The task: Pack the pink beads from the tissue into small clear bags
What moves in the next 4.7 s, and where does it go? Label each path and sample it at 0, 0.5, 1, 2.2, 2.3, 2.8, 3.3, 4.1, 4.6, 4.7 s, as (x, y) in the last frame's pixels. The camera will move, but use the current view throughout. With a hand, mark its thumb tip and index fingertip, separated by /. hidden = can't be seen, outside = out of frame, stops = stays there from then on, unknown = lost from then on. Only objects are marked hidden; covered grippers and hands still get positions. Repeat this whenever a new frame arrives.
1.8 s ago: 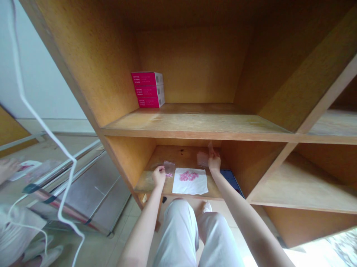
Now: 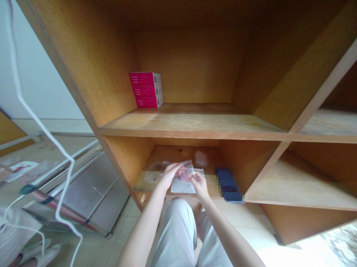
small clear zip bag: (185, 170) (180, 178) (178, 179) (177, 179) (177, 179) (177, 179) (176, 177) stops
left hand: (181, 164)/(184, 166) (180, 170)/(180, 172) (176, 172)/(175, 175) (174, 173)/(175, 178) (174, 174)/(175, 178) (173, 176)/(172, 180) (174, 173)/(173, 178) (175, 176)/(177, 175) (177, 188)/(179, 171) (177, 187)/(178, 171)
right hand: (189, 177)/(189, 177) (183, 174)/(181, 175) (179, 175)/(177, 178) (177, 177)/(176, 181) (177, 178)/(177, 180) (177, 179)/(176, 182) (175, 177)/(175, 176) (176, 175)/(170, 176) (173, 178)/(173, 176) (173, 178)/(173, 176)

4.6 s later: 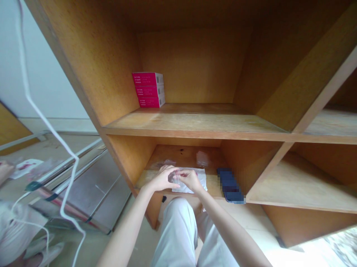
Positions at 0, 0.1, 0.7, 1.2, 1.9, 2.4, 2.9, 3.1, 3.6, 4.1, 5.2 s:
small clear zip bag: (175, 177) (175, 177) (176, 175) (173, 168) (174, 168) (174, 169) (176, 171) stops
left hand: (179, 188)/(181, 170) (179, 187)/(180, 170) (181, 182)/(181, 171) (177, 170)/(175, 163) (177, 171)/(174, 164) (177, 171)/(174, 164) (179, 173)/(175, 165) stops
right hand: (175, 178)/(174, 175) (175, 178)/(174, 175) (178, 175)/(177, 173) (192, 166)/(189, 165) (201, 176)/(199, 179) (200, 176)/(198, 178) (200, 177)/(199, 179) (199, 174)/(198, 176) (182, 167)/(180, 168) (194, 168)/(192, 170) (189, 169)/(186, 169)

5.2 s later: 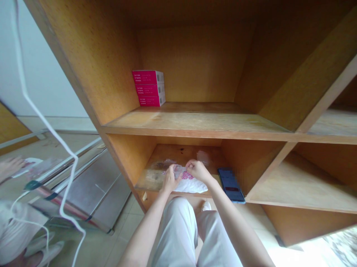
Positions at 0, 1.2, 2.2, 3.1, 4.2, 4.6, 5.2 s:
right hand: (190, 169)/(187, 169) (200, 175)/(198, 175) (188, 163)/(185, 165) (200, 173)/(198, 174) (192, 165)/(190, 166) (199, 173)/(198, 174) (198, 173)/(197, 173)

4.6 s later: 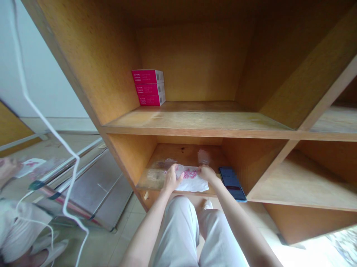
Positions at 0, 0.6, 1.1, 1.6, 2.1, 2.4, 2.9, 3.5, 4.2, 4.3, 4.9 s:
right hand: (200, 172)/(199, 173) (199, 172)/(198, 172) (183, 166)/(181, 167) (187, 167)/(182, 168) (199, 172)/(198, 177) (199, 174)/(197, 177) (199, 174)/(197, 176) (190, 166)/(187, 166) (180, 170)/(182, 174) (179, 173)/(181, 175) (185, 167)/(184, 171)

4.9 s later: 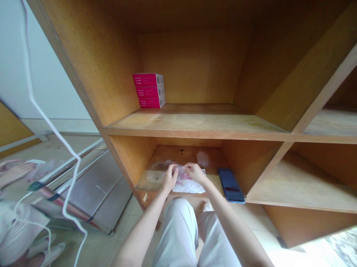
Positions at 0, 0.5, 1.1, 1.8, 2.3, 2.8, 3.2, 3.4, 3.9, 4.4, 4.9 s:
small clear zip bag: (181, 173) (183, 173) (183, 172) (185, 173) (186, 175) (185, 175) (186, 175) (187, 175) (186, 175) (186, 173) (173, 163)
left hand: (177, 169)/(178, 167) (181, 167)/(182, 170) (181, 165)/(183, 168) (182, 166)/(182, 169) (184, 168)/(185, 170) (185, 169)/(185, 171) (186, 168)/(185, 171) (185, 168)/(187, 171) (187, 171)/(186, 173) (180, 168)/(183, 166) (169, 168)/(169, 166)
right hand: (184, 168)/(183, 172) (185, 167)/(185, 171) (186, 165)/(185, 167) (188, 166)/(188, 170) (188, 169)/(187, 171) (187, 170)/(184, 171) (188, 168)/(186, 170) (191, 168)/(187, 170) (188, 171)/(187, 171) (192, 168)/(187, 167) (199, 164)/(196, 162)

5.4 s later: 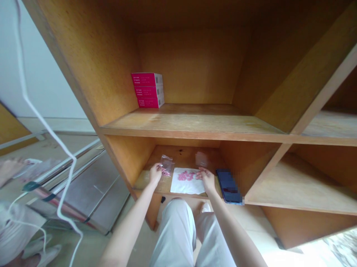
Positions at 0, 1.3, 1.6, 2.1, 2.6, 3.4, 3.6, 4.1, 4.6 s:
small clear zip bag: hidden (200, 158) (200, 156) (206, 149) (186, 165) (178, 174) (179, 177) stops
left hand: (162, 168)/(162, 165) (171, 172)/(170, 167) (171, 172)/(168, 166) (167, 169)/(166, 164) (178, 161)/(181, 161) (177, 169)/(176, 168) (179, 170)/(178, 174) (176, 172)/(178, 176) (177, 173)/(177, 177)
right hand: (201, 171)/(199, 169) (202, 160)/(204, 158) (202, 160)/(205, 161) (209, 153)/(207, 150) (187, 170)/(187, 168) (183, 172)/(181, 173) (180, 174)/(178, 174) (180, 175)/(176, 178) (180, 177)/(178, 180)

